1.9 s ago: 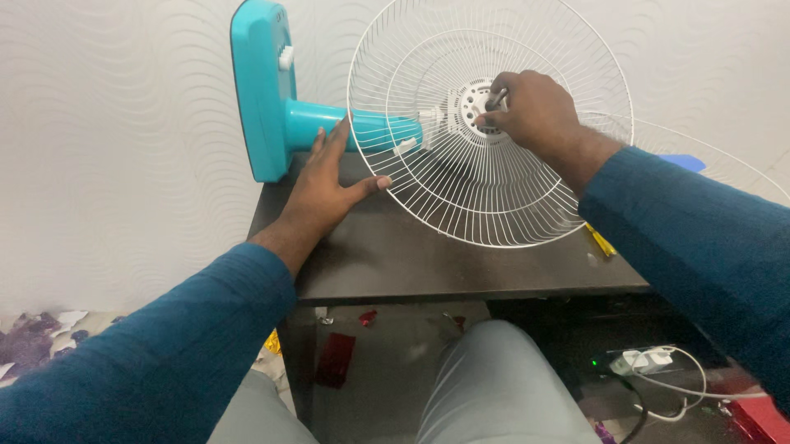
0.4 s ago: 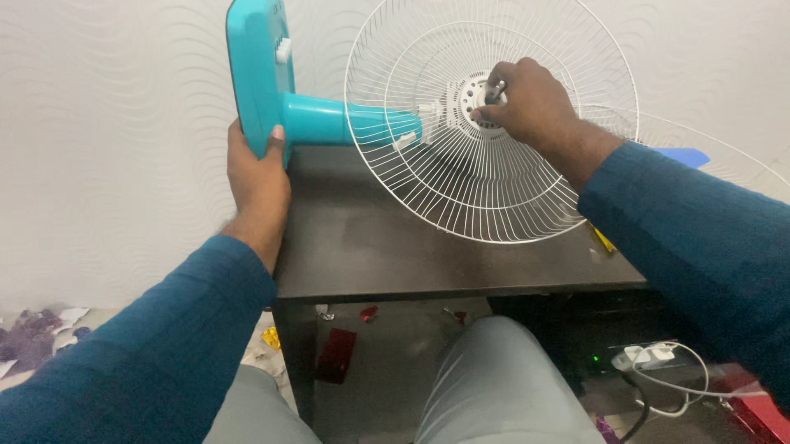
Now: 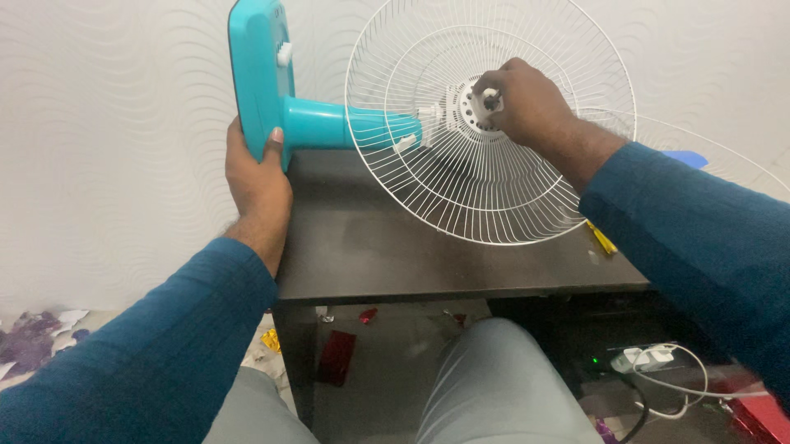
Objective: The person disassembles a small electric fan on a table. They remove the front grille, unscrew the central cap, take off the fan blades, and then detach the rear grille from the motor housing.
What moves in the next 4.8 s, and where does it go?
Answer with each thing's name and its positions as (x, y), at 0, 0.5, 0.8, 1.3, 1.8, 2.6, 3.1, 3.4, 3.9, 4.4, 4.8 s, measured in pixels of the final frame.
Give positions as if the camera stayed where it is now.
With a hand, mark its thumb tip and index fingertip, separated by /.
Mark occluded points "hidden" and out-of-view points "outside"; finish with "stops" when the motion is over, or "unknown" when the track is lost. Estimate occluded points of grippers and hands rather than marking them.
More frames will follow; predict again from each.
right hand: (485, 127)/(479, 94) (478, 116)/(494, 92) (487, 120)/(486, 94) (474, 115)/(505, 86) (484, 127)/(487, 92) (476, 114)/(503, 95) (482, 120)/(499, 92) (480, 125)/(498, 100) (477, 130)/(489, 94) (491, 122)/(476, 110) (475, 114)/(508, 97)

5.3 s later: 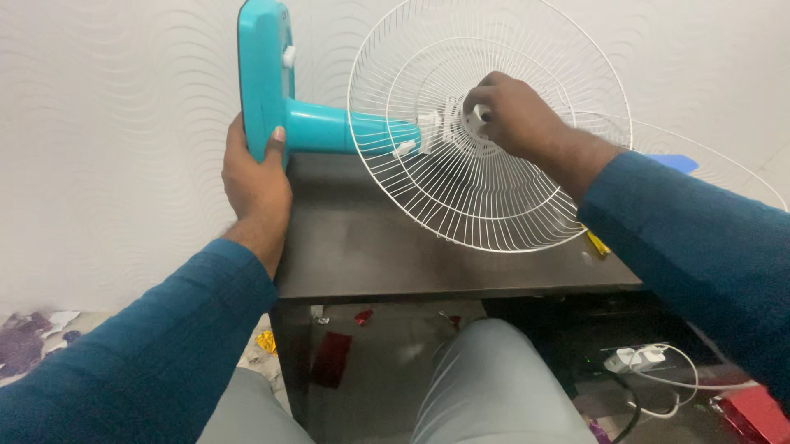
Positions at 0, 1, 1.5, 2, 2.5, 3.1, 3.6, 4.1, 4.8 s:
white plastic lock nut: (481, 115) (488, 117) (482, 118) (491, 125) (496, 129) (539, 134) (650, 206) (630, 238) (627, 235)
right hand: (480, 128)/(470, 112) (477, 130)/(483, 108) (481, 130)/(474, 109) (480, 142)/(489, 114) (480, 135)/(496, 128) (547, 129)/(556, 126) (658, 204)/(674, 205) (644, 231)/(650, 231) (634, 218)/(653, 207)

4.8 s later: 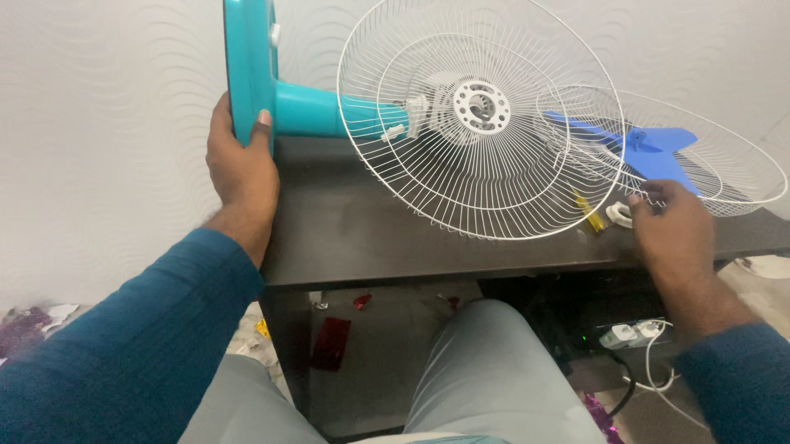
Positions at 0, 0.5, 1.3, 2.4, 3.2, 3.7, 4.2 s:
white wire rear fan grille: (481, 107) (481, 105) (480, 116) (492, 125) (643, 73) (660, 128) (656, 135)
left hand: (263, 116)/(232, 90) (269, 117)/(237, 100) (266, 121)/(241, 105) stops
right hand: (630, 196)/(649, 184) (601, 177)/(607, 180) (597, 205)/(628, 189) (636, 194)/(635, 182) (707, 186)/(705, 169) (732, 192)/(720, 175) (731, 165)/(733, 173)

